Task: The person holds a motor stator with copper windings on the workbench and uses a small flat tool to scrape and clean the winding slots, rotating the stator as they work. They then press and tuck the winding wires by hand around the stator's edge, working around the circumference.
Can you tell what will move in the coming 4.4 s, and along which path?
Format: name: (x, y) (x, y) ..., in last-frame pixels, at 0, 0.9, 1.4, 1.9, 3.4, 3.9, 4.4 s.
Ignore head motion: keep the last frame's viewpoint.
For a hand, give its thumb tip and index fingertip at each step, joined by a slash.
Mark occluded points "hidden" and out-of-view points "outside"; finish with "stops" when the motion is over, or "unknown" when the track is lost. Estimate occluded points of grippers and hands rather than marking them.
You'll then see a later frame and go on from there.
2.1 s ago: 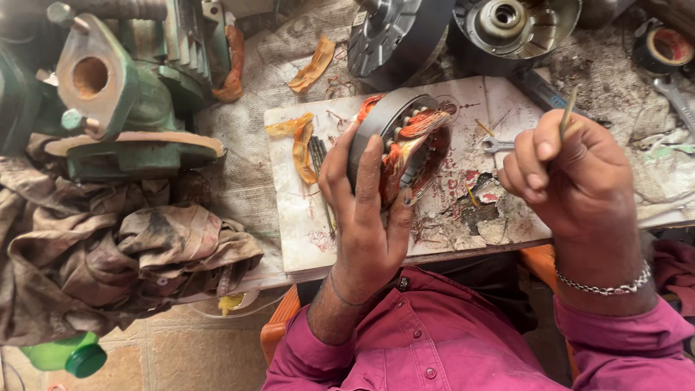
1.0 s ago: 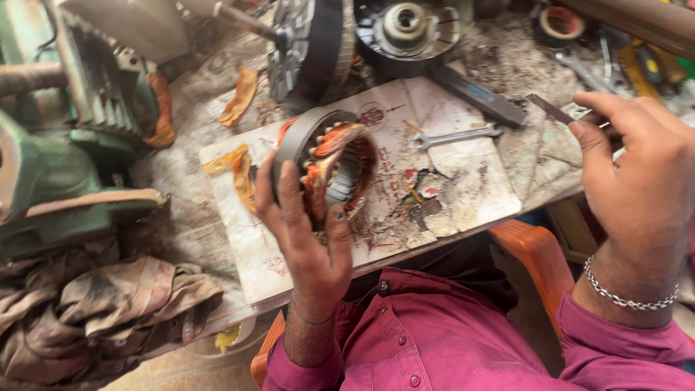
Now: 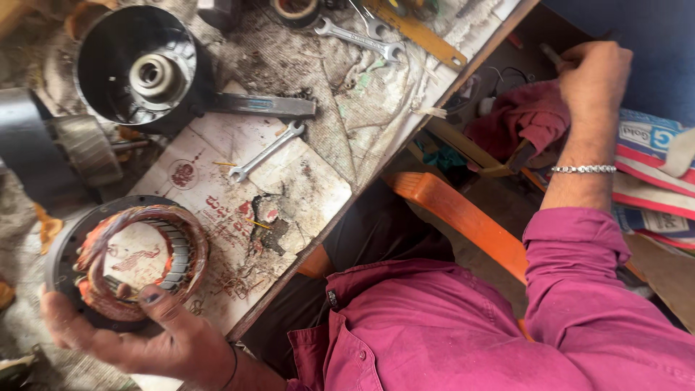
motor stator with copper windings: (130, 261) (140, 251) (145, 250) (146, 248) (151, 227) (147, 228) (122, 237)
hammer with wooden handle: (220, 9) (220, 9) (310, 18) outside stops
left hand: (157, 289)/(59, 299) (160, 278)/(73, 287) (169, 278)/(84, 281) (175, 275)/(88, 278) (241, 244)/(82, 257) (218, 266)/(76, 223) (184, 241)/(50, 210)
right hand: (568, 65)/(566, 54) outside (399, 89)/(405, 30) outside unknown

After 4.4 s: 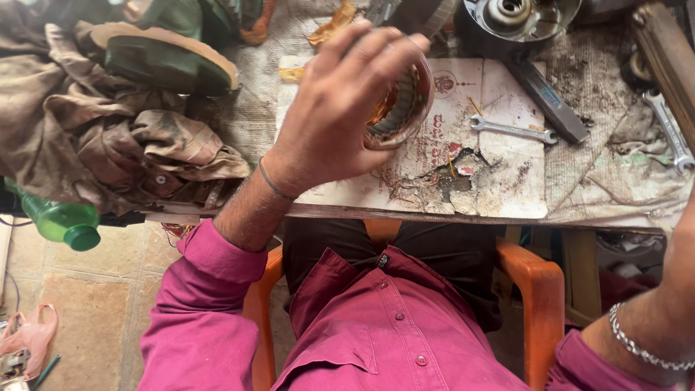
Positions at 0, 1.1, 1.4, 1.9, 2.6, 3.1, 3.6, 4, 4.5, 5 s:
motor stator with copper windings: (391, 96) (347, 94) (409, 113) (397, 113) (460, 137) (432, 133) (414, 122) (413, 124) (417, 129) (427, 126)
left hand: (392, 135)/(414, 45) (305, 122)/(303, 75) (367, 122)/(364, 100) (345, 113)/(394, 92) (379, 118)/(460, 116) (360, 122)/(385, 95) (357, 135)/(363, 95) (358, 118)/(367, 100) (359, 135)/(365, 122) (392, 166)/(387, 143)
right hand: (683, 188)/(675, 185) (411, 204)/(415, 154) (432, 201)/(445, 183) (559, 172)/(531, 145) (430, 210)/(551, 90) (404, 186)/(485, 91) (415, 185)/(481, 61) (425, 188)/(499, 73) (444, 189)/(492, 86) (468, 180)/(511, 75)

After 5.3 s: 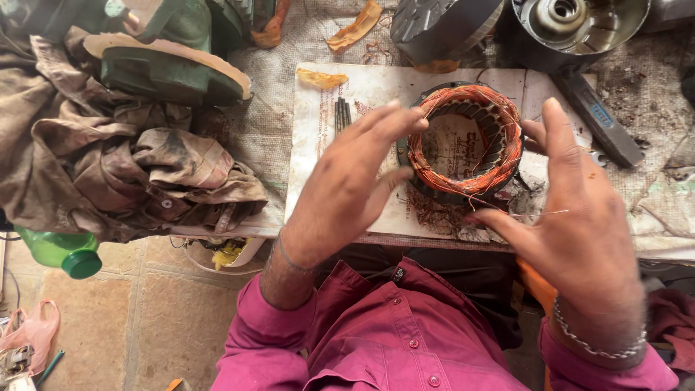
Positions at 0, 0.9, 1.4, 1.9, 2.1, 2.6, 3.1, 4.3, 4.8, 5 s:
motor stator with copper windings: (462, 144) (446, 144) (448, 141) (452, 140) (451, 140) (441, 140) (427, 134) (452, 144) stops
left hand: (405, 172)/(415, 111) (422, 190)/(434, 180) (441, 194)/(449, 180) (447, 200)/(448, 175) (451, 198)/(449, 177) (422, 188)/(431, 173) (411, 186)/(413, 169) (445, 189)/(446, 176) (456, 197)/(450, 183) (453, 199)/(447, 183)
right hand: (473, 215)/(560, 99) (502, 212)/(533, 178) (485, 287)/(533, 254) (511, 196)/(589, 221) (530, 208)/(620, 244) (631, 285)/outside outside (572, 320)/(584, 304) (490, 209)/(500, 190) (476, 204)/(493, 180)

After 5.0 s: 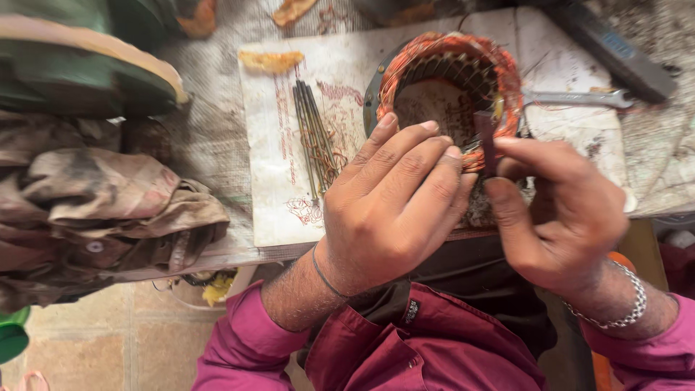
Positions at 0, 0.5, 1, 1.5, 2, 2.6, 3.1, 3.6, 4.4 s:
small flat scraper blade: (485, 141) (489, 153) (480, 154) (479, 157) (481, 157) (481, 154) stops
left hand: (464, 170)/(454, 151) (463, 174)/(454, 151) (454, 180)/(455, 151) (447, 179)/(455, 153) (441, 181)/(455, 151) (440, 181)/(454, 150) (438, 179)/(454, 150) (439, 181)/(455, 149) (439, 176)/(441, 135)
right hand: (491, 174)/(508, 139) (489, 187)/(508, 130) (482, 186)/(498, 133) (483, 183)/(493, 135) (485, 185)/(493, 135) (481, 187)/(493, 135) (485, 186)/(495, 135) (483, 183)/(496, 134) (483, 185)/(501, 135)

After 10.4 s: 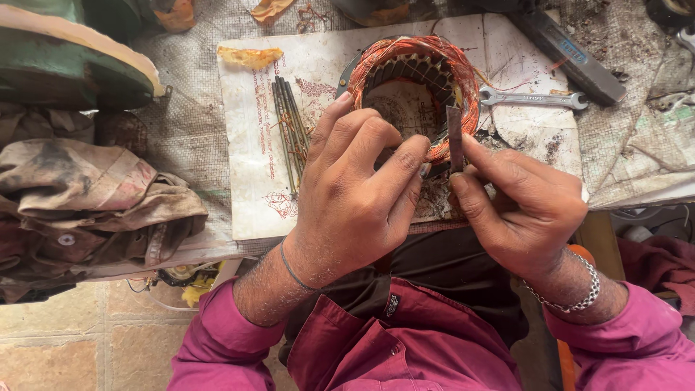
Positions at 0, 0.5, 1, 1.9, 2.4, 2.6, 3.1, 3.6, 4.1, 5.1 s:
right hand: (463, 176)/(469, 135) (463, 174)/(467, 135) (462, 173)/(464, 136) (465, 174)/(468, 138) (466, 175)/(470, 141) (466, 174)/(471, 140) (462, 174)/(467, 138) (458, 177)/(462, 143) stops

